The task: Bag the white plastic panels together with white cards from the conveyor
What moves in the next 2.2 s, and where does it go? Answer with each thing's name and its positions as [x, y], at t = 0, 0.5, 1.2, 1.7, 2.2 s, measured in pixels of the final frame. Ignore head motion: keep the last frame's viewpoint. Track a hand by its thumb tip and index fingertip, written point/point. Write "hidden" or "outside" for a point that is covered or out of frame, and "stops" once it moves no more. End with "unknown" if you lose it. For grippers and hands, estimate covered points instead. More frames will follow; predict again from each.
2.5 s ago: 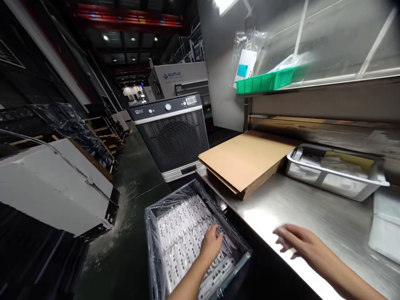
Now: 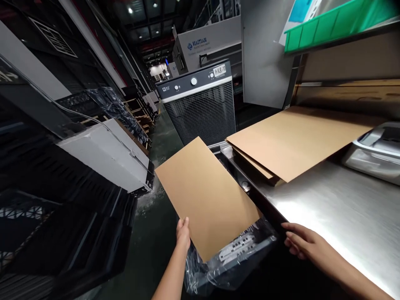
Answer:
brown cardboard sheet: [205, 198] [212, 208] [201, 226] [189, 245] [213, 186]
left hand: [188, 216]/[188, 214] [188, 225]/[187, 224] unknown
right hand: [285, 230]/[282, 226] [299, 232]/[291, 225] [293, 236]/[285, 217] [257, 281]/[247, 242] [241, 190]/[243, 191]

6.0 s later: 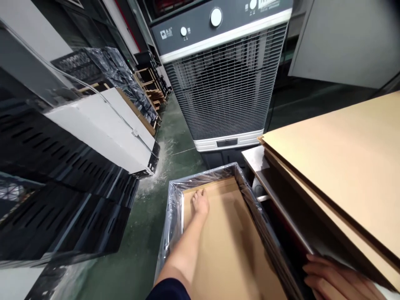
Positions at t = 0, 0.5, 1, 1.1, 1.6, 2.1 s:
brown cardboard sheet: [225, 246] [230, 247] [228, 257] [229, 254] [228, 249] [219, 255]
left hand: [212, 196]/[209, 190] [233, 189]/[230, 184] [199, 198]/[195, 193] [204, 200]/[199, 193] [262, 274]/[254, 239] outside/[278, 274]

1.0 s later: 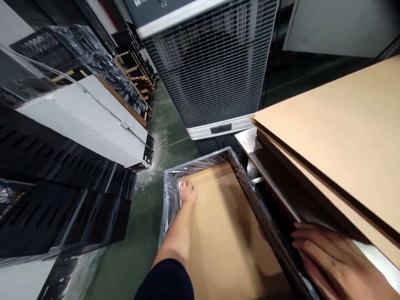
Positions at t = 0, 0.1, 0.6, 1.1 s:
brown cardboard sheet: [225, 233] [226, 231] [224, 226] [215, 232]
left hand: [195, 184]/[191, 179] [199, 185]/[195, 180] [254, 243]/[247, 216] [264, 268]/[268, 241]
right hand: [306, 261]/[294, 242] [307, 259]/[295, 244] [306, 259]/[296, 246] outside

